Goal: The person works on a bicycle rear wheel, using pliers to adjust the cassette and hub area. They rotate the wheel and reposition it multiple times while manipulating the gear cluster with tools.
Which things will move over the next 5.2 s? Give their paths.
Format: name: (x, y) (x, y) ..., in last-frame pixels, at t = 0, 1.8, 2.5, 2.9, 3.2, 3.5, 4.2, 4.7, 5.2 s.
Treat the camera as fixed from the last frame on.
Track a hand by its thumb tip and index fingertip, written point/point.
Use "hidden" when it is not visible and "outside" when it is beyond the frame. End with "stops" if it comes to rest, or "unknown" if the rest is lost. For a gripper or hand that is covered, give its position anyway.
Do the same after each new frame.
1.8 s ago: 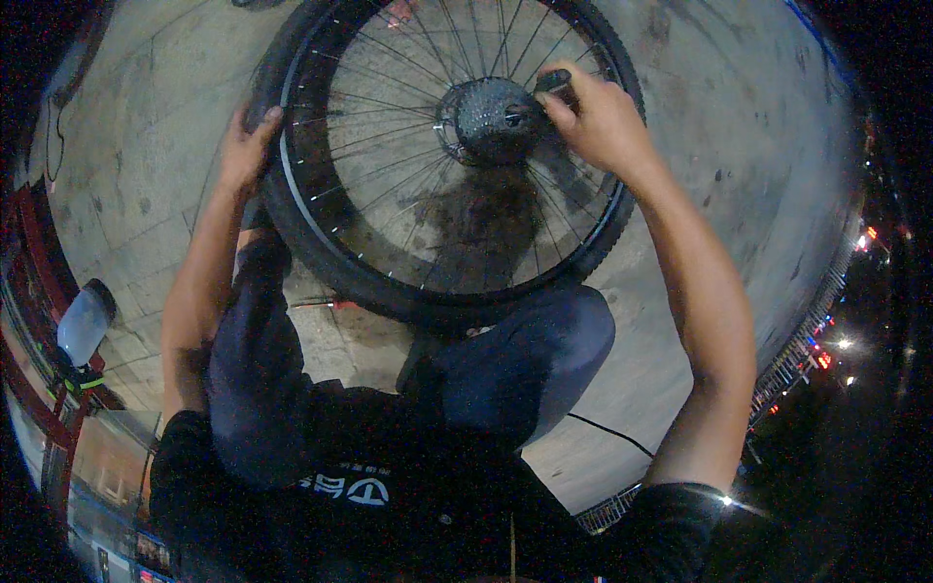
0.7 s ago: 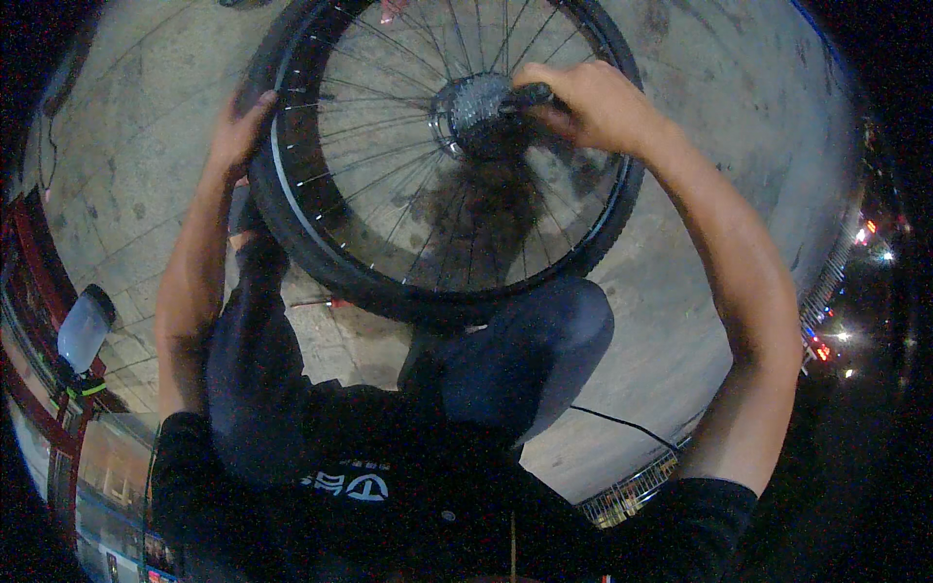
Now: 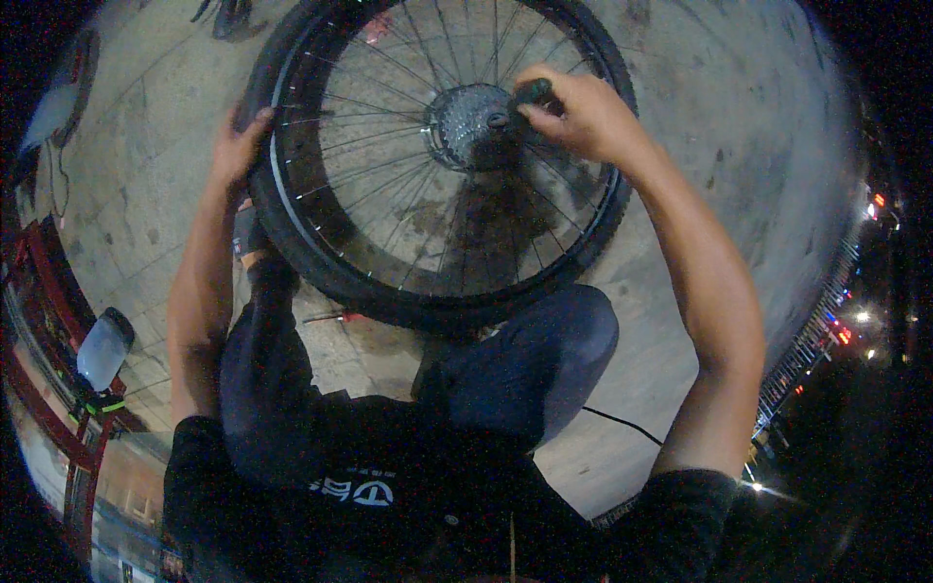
green-handled pliers: (532, 99) (542, 95) (525, 82) (527, 81) (515, 76) (515, 75) (506, 75) (498, 84) (503, 106)
left hand: (268, 108)/(251, 101) (261, 97)/(242, 92) (265, 95)/(244, 92) (268, 94)/(250, 91) (262, 98)/(244, 95) (268, 95)/(249, 94) (266, 90)/(252, 87) (264, 94)/(244, 93) (272, 86)/(250, 88)
right hand: (522, 110)/(518, 82) (530, 99)/(533, 80) (518, 90)/(520, 71) (519, 88)/(524, 70) (513, 85)/(523, 72) (513, 81)/(526, 69) (502, 88)/(505, 64) (497, 99)/(491, 73) (515, 115)/(491, 95)

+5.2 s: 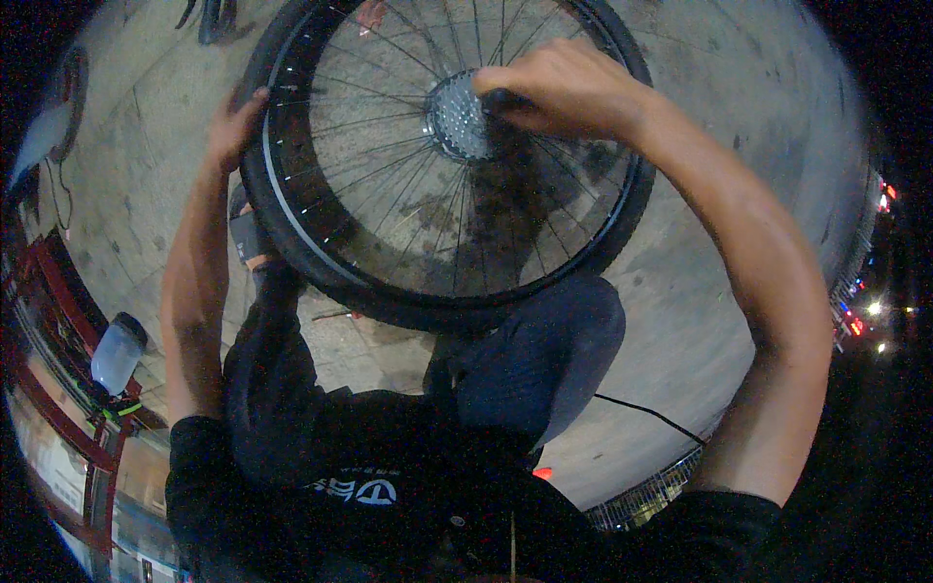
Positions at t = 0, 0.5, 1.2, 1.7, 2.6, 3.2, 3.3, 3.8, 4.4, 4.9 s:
green-handled pliers: (501, 101) (504, 110) (500, 111) (511, 123) (518, 62) (507, 65) (505, 51) (475, 53) (478, 41) (467, 46)
left hand: (264, 89)/(242, 90) (285, 82)/(257, 61) (499, 141)/(507, 80) (498, 147)/(518, 88) (488, 132)/(503, 71) (482, 135)/(499, 72) (481, 133)/(496, 70) (481, 141)/(487, 83) (479, 139)/(488, 77) (481, 140)/(491, 87)
right hand: (514, 110)/(487, 89) (519, 118)/(486, 99) (523, 116)/(484, 96) (550, 127)/(500, 110) (505, 84)/(506, 68) (500, 91)/(498, 74) (499, 82)/(500, 69) (483, 80)/(513, 79) (480, 69)/(511, 63) (484, 76)/(501, 69)

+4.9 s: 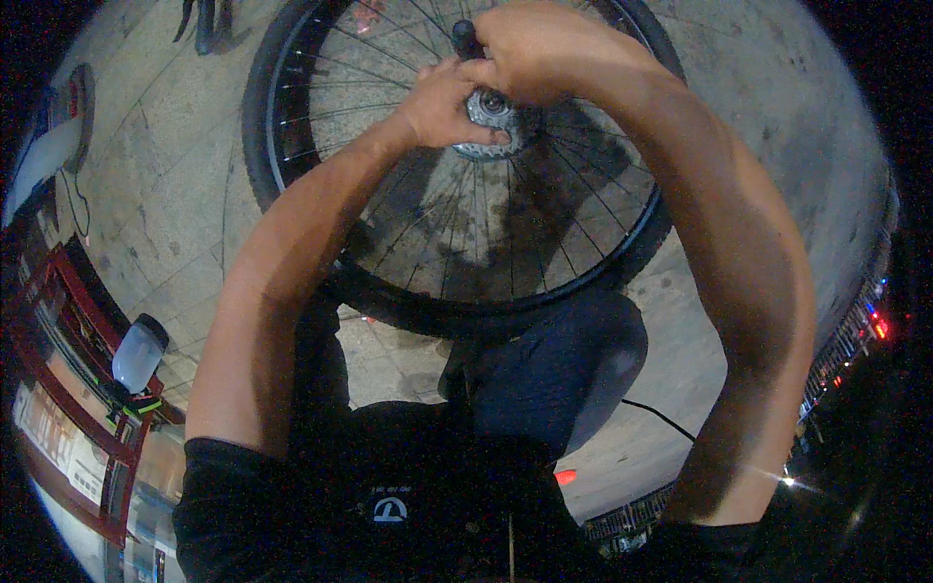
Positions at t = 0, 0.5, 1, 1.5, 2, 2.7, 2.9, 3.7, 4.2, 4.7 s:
green-handled pliers: (468, 42) (468, 57) (470, 80) (466, 61) (459, 58) (469, 64) (466, 66) (468, 73) (470, 68) (467, 80)
left hand: (495, 141)/(505, 83) (494, 145)/(500, 90) (493, 145)/(500, 79) (496, 145)/(499, 106) (493, 146)/(498, 106) (493, 150)/(500, 111) (492, 149)/(498, 103) (494, 142)/(502, 80) stops
right hand: (488, 75)/(508, 66) (484, 83)/(503, 69) (485, 96)/(496, 82) (492, 94)/(508, 84) (496, 92)/(510, 85) (490, 94)/(506, 82) (501, 100)/(514, 90) (502, 107)/(499, 102) (511, 113)/(515, 109) (514, 108)/(523, 103)

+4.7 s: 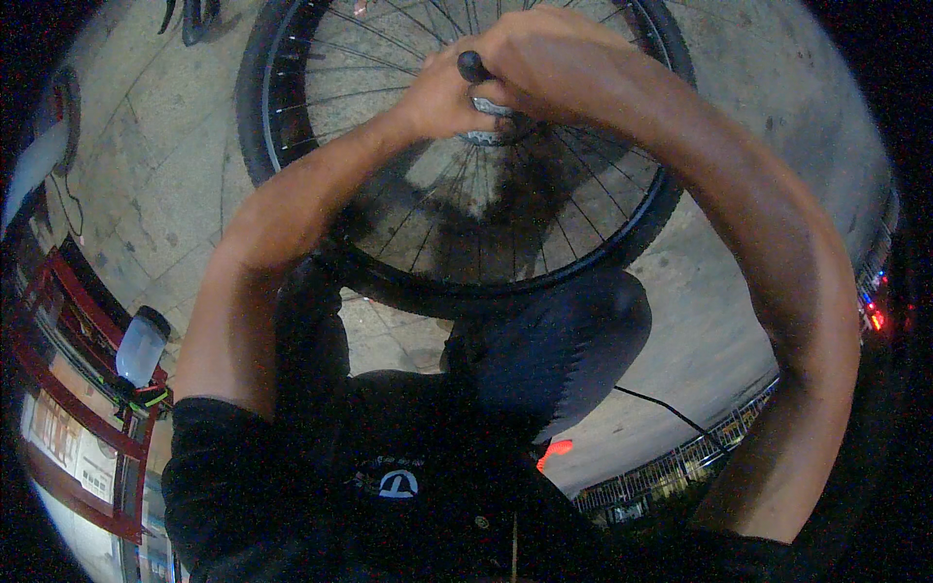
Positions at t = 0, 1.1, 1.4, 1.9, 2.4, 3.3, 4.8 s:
green-handled pliers: (474, 67) (485, 89) (484, 87) (484, 92) (481, 87) (482, 86) (540, 156)
left hand: (496, 126)/(508, 66) (493, 121)/(496, 58) (503, 125)/(488, 62) (507, 125)/(499, 58) (506, 124)/(498, 62) (487, 128)/(483, 60) (496, 149)/(509, 74)
right hand: (522, 97)/(531, 91) (517, 94)/(538, 82) (513, 92)/(527, 74) (517, 98)/(536, 73) (525, 105)/(537, 90) (513, 93)/(538, 84) (572, 154)/(552, 138)

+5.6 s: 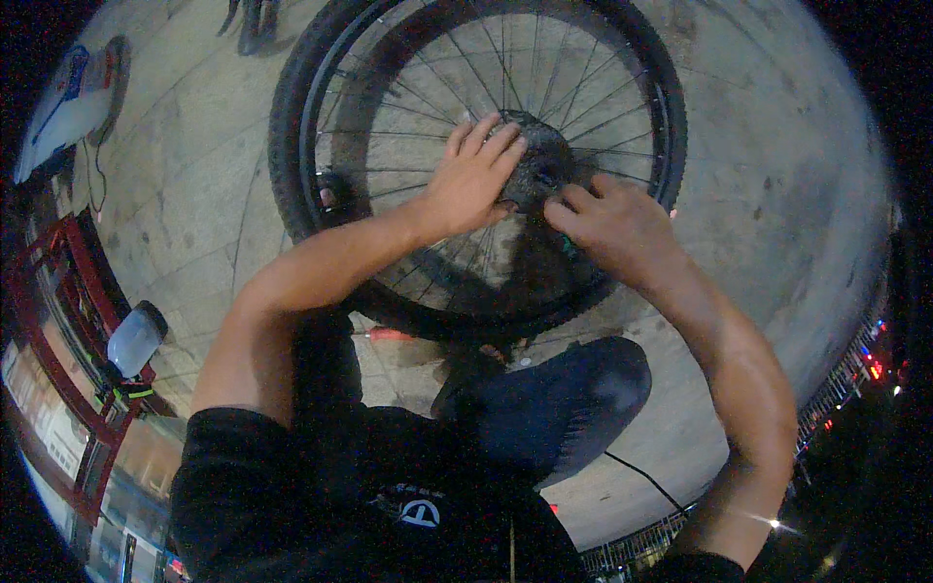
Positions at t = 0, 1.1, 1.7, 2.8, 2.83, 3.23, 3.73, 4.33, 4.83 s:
left hand: (505, 209)/(525, 141) (499, 221)/(523, 153) (481, 222)/(503, 158) (511, 205)/(523, 138) (511, 205)/(523, 138) (513, 206)/(527, 138) (509, 204)/(524, 135) (523, 207)/(547, 127) (523, 208)/(547, 128)
right hand: (572, 227)/(563, 212) (572, 230)/(562, 211) (567, 232)/(566, 218) (573, 225)/(570, 211) (573, 225)/(569, 210) (581, 233)/(567, 212) (571, 232)/(565, 214) (576, 232)/(565, 217) (598, 237)/(577, 203)

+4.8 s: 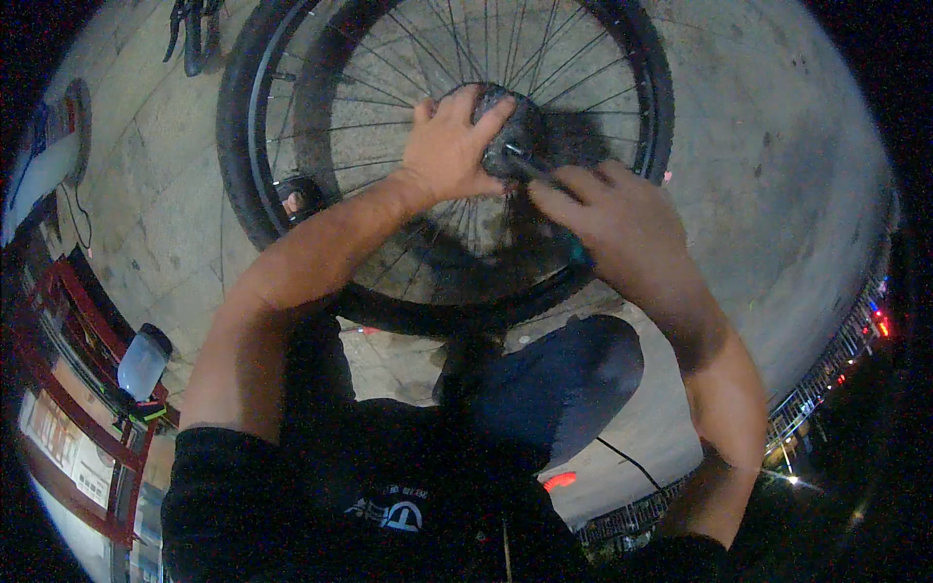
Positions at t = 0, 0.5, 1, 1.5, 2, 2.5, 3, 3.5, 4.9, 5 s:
bicycle rear wheel with cassette: (461, 128) (472, 119) (487, 120) (493, 121) (497, 124) (493, 121) (491, 121) (487, 120) (481, 118) (476, 118)
green-handled pliers: (555, 198) (569, 234) (541, 218) (539, 222) (531, 218) (538, 216) (539, 212) (551, 210) (538, 196) (536, 184)
left hand: (499, 187)/(513, 99) (495, 186)/(504, 102) (493, 193)/(501, 95) (497, 188)/(498, 95) (491, 189)/(490, 93) (496, 194)/(495, 98) (497, 193)/(499, 97) (487, 191)/(503, 99) stops
right hand: (576, 217)/(547, 182) (603, 228)/(582, 212) (575, 212)/(548, 203) (575, 215)/(545, 208) (567, 215)/(536, 205) (574, 212)/(547, 206) (576, 206)/(557, 193) (589, 196)/(570, 182) (550, 172)/(535, 196) (547, 154)/(535, 186)

